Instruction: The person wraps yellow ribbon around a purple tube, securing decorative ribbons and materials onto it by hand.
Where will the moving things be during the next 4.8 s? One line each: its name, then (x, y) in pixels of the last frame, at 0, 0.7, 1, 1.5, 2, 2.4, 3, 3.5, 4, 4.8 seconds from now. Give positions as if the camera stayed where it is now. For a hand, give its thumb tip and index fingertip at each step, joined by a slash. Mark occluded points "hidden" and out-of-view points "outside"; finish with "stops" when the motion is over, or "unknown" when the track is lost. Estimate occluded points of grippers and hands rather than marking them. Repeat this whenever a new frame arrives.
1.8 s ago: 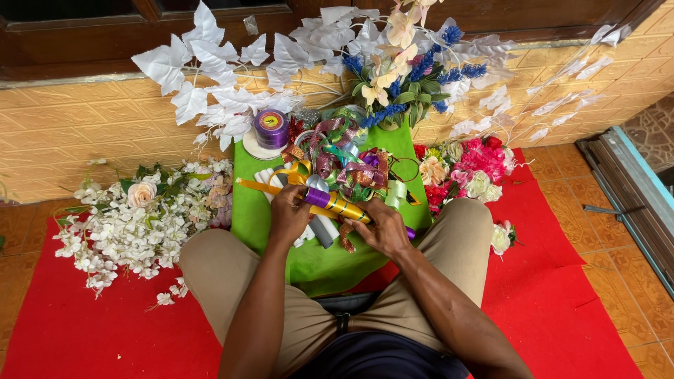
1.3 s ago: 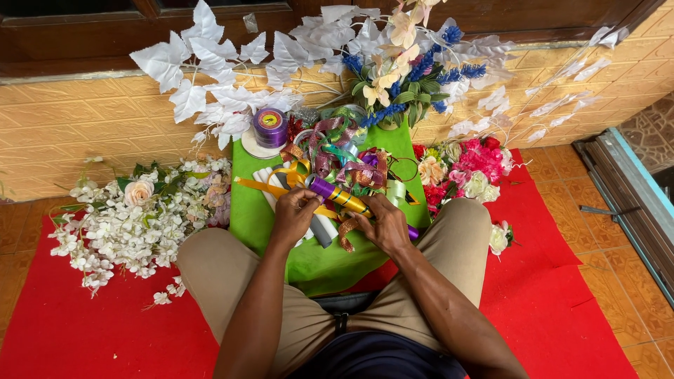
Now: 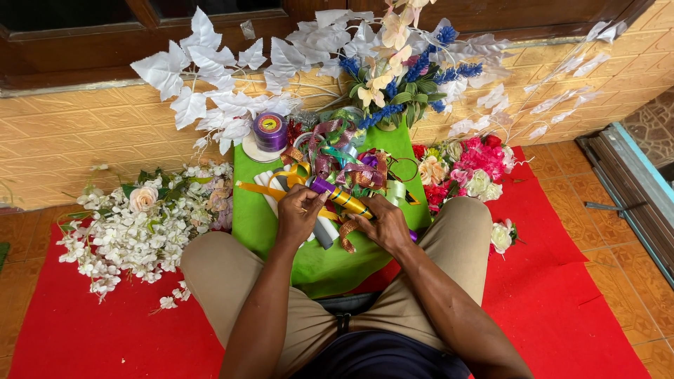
purple tube wrapped in yellow ribbon: (361, 208) (360, 211) (359, 211) (359, 211) (357, 212) (355, 212) (355, 211) (356, 212) (319, 192) (311, 189)
left hand: (325, 196)/(321, 200) (326, 198)/(318, 178) (327, 197)/(317, 177) (326, 196)/(316, 176) (325, 195)/(314, 180) (324, 194)/(314, 185) (312, 185)/(315, 182) (333, 199)/(331, 188) (287, 183)/(291, 178) (309, 186)/(296, 177)
right hand: (355, 214)/(359, 200) (354, 218)/(356, 204) (354, 217)/(358, 202) (354, 217)/(357, 202) (352, 217)/(354, 203) (351, 219)/(352, 205) (351, 219)/(352, 205) (347, 217)/(351, 196) (378, 191)/(359, 201) (366, 198)/(365, 187)

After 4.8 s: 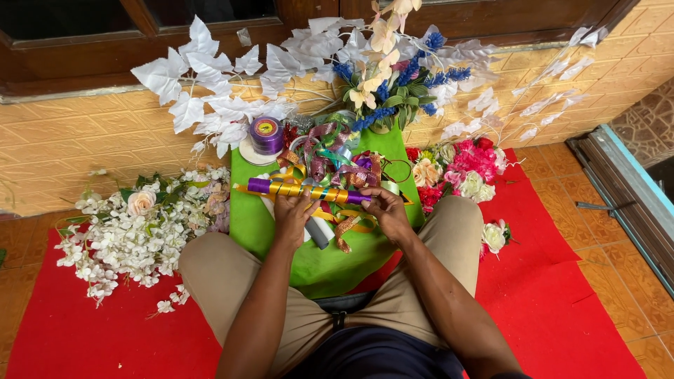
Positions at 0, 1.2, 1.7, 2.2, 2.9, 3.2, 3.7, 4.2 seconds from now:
purple tube wrapped in yellow ribbon: (309, 193) (261, 192) (269, 195) (272, 198) stops
left hand: (306, 189)/(294, 181) (248, 181)/(255, 183) (256, 183)/(263, 187) (261, 186)/(267, 188) (266, 186)/(272, 188) (262, 184)/(268, 186) (262, 187)/(269, 190) (264, 188)/(271, 192)
right hand: (362, 201)/(361, 190) (387, 185)/(384, 186) (352, 193)/(350, 189) (355, 176)/(345, 169) (390, 169)/(383, 164) (392, 175)/(387, 171) (373, 178)/(368, 176) (376, 167)/(373, 165)

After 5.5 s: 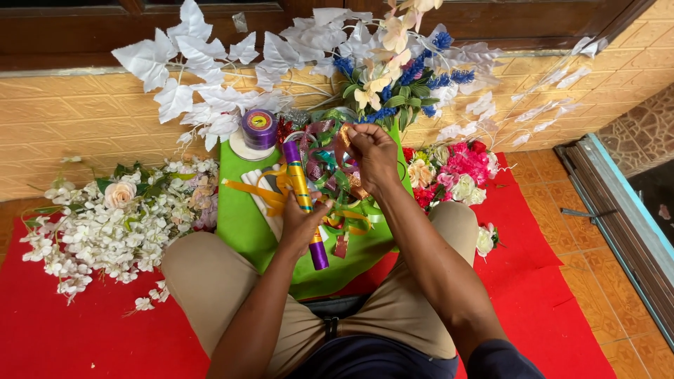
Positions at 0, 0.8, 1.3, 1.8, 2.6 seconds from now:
purple tube wrapped in yellow ribbon: (304, 204) (298, 149) (284, 150) (263, 169) (278, 183)
copper glitter ribbon: (356, 183) (346, 164) (358, 168) (358, 179) (359, 181)
left hand: (331, 201)/(310, 190) (322, 152)/(304, 141) (306, 154)/(289, 142) (284, 169)/(269, 161) (278, 173)/(281, 168)
right hand: (350, 129)/(357, 128) (395, 136)/(402, 133) (385, 160)/(386, 155) (382, 172)/(383, 164) (398, 151)/(407, 149)

